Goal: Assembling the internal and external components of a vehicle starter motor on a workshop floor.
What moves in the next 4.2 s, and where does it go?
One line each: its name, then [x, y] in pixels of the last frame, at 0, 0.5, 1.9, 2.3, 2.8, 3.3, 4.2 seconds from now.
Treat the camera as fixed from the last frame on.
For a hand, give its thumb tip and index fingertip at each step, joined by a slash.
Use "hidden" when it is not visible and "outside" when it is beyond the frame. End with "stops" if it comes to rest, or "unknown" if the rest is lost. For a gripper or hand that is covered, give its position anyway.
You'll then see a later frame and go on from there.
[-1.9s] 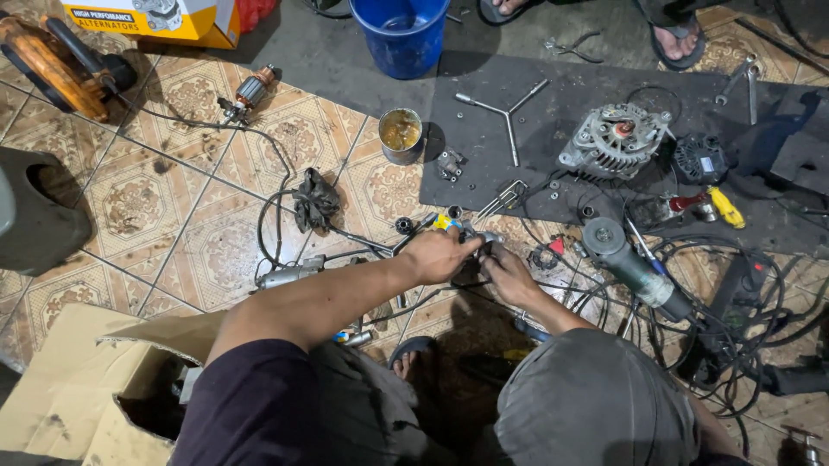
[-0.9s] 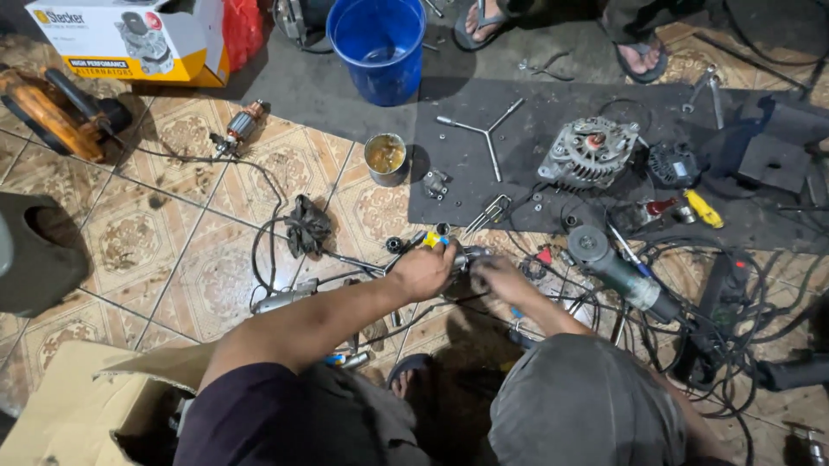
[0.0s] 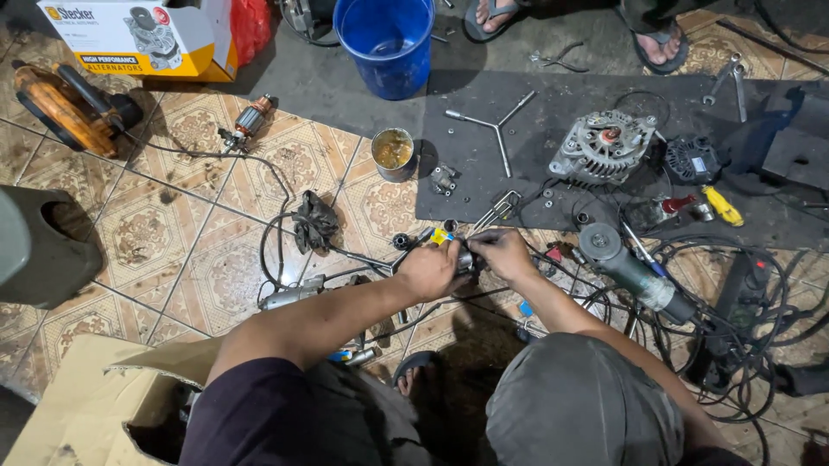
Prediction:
Y-shaped socket wrench: [630, 326] [630, 326] [630, 326] [630, 326] [630, 326] [634, 335] [654, 350]
left hand: [465, 284]/[453, 249] [465, 287]/[451, 251] [467, 281]/[463, 230] [463, 288]/[461, 245] [471, 272]/[440, 260] [453, 262]/[446, 251] [462, 279]/[452, 249]
right hand: [471, 245]/[471, 240] [471, 250]/[467, 243] [471, 243]/[469, 245] [589, 255]/[595, 272] [629, 362]/[625, 360] [623, 363]/[631, 335] [656, 374]/[654, 361]

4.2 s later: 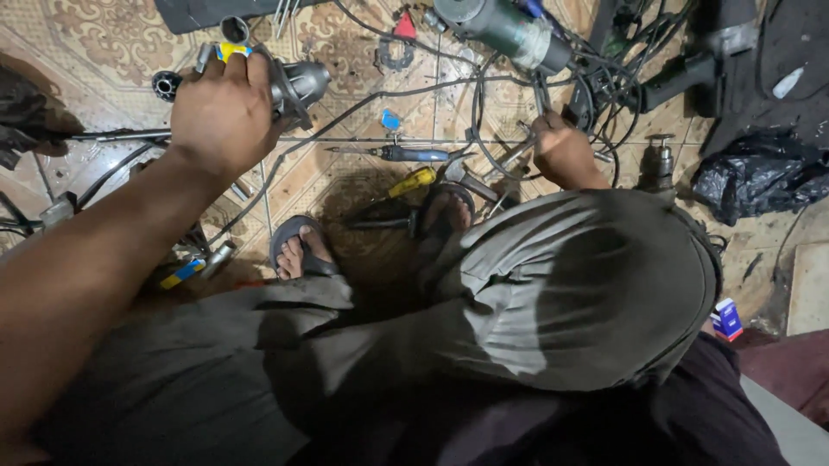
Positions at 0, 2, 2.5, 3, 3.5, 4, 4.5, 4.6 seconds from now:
starter motor with silver nose housing: [285, 91] [286, 87] [295, 94] [295, 89] [275, 95] [283, 88] [266, 100] [266, 101]
Y-shaped socket wrench: [540, 127] outside [271, 55] [269, 42] [130, 21] [177, 29] [147, 19] [143, 20]
left hand: [290, 115]/[252, 70] [298, 126]/[242, 81] [301, 130]/[243, 84] [301, 125]/[244, 82] [286, 118]/[226, 78] [290, 123]/[224, 81] [280, 130]/[207, 89] [281, 131]/[206, 87]
right hand: [539, 141]/[536, 128] outside [404, 45]/[306, 35] [333, 82]/[313, 25] outside/[227, 13] [204, 24]/[274, 25] [199, 8]/[226, 30] [200, 22]/[190, 20]

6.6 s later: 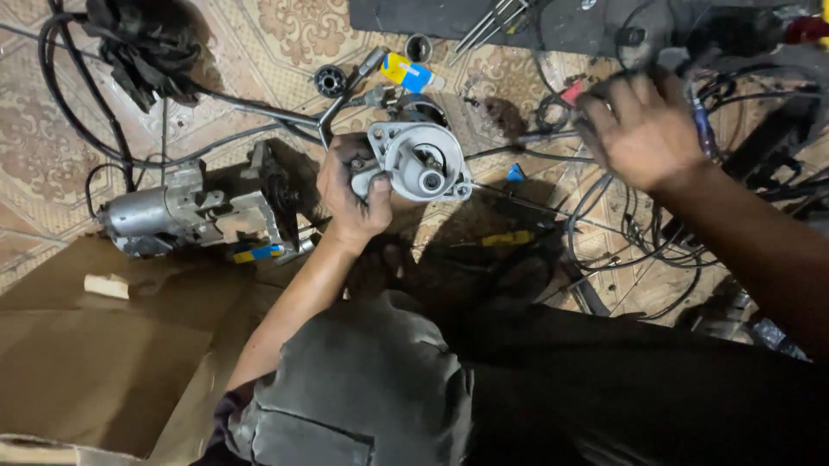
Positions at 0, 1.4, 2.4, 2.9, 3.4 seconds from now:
left hand: [380, 179]/[369, 154] [443, 198]/[390, 141] [443, 201]/[388, 141] [446, 202]/[382, 132] [425, 203]/[348, 124]
right hand: [598, 139]/[591, 104] [440, 171]/[419, 159] [439, 173]/[417, 161] [450, 164]/[427, 150] [561, 119]/[546, 68]

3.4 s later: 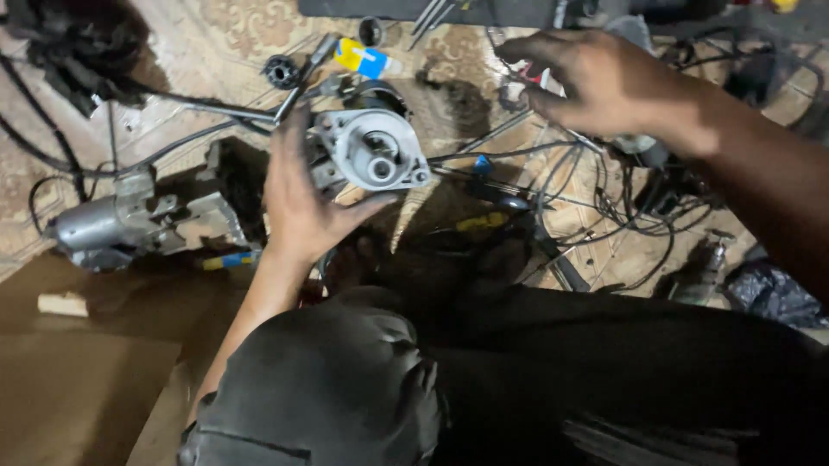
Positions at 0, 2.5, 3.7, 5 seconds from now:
left hand: [394, 193]/[304, 114] [316, 224]/[309, 220] [105, 204]/[99, 186] [265, 234]/[240, 203]

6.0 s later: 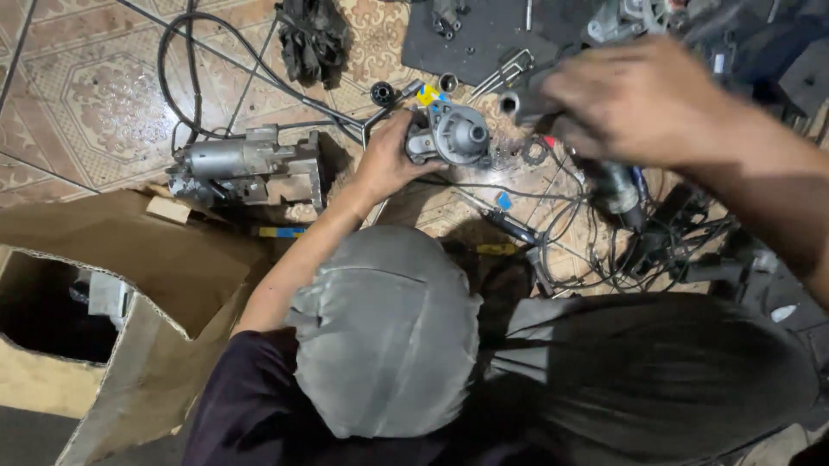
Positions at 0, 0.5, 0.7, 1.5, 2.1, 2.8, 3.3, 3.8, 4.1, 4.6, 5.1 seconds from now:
starter motor with silver nose housing: [451, 136] [460, 136] [459, 134] [458, 119] [455, 110] [461, 110] [465, 109] [460, 107] [459, 110] [457, 113] [460, 119]
Y-shaped socket wrench: [602, 84] [502, 107] [499, 96] [526, 64] [532, 104] [531, 108] [557, 94] [530, 120] [539, 105] [523, 106] [516, 98]
left hand: [445, 170]/[417, 113] [451, 164]/[430, 108] [454, 161]/[432, 104] [452, 152]/[436, 102] [464, 159]/[437, 115] [464, 152]/[440, 109] [471, 151]/[439, 112] [468, 153]/[441, 112] [468, 155]/[439, 114] [455, 154]/[440, 101] [460, 154]/[440, 107]
right hand: [572, 105]/[550, 104] [517, 129]/[481, 104] [516, 120]/[474, 104] [486, 103]/[496, 93] [508, 138]/[498, 140] [493, 119]/[512, 116] [515, 134]/[519, 125] [510, 138]/[510, 142] [508, 134]/[511, 136] [477, 148]/[489, 113] [472, 134]/[484, 106]

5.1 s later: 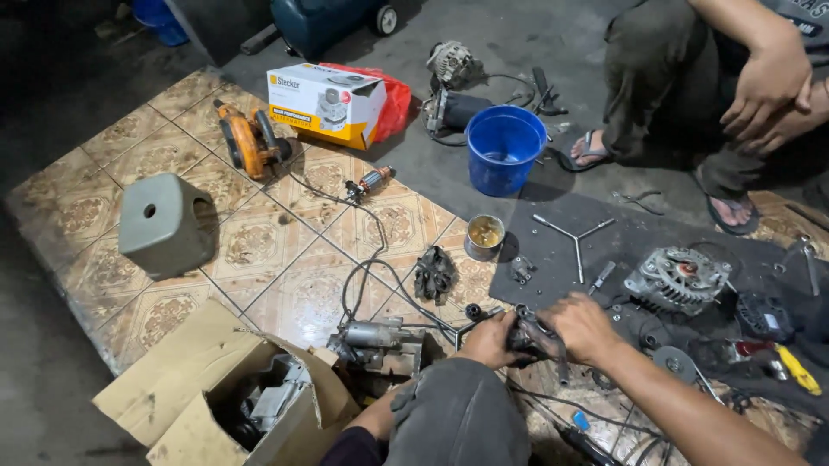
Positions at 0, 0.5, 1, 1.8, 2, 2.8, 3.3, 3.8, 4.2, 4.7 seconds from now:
Y-shaped socket wrench: [565, 321] [559, 323] [571, 320] [753, 395] [755, 409] [759, 403] [762, 403] [758, 404] stops
right hand: [537, 344]/[545, 328] [531, 340]/[546, 333] [538, 331]/[541, 318] [736, 406]/[738, 406] [728, 409]/[742, 426] [733, 409]/[741, 412] [735, 409]/[760, 430] stops

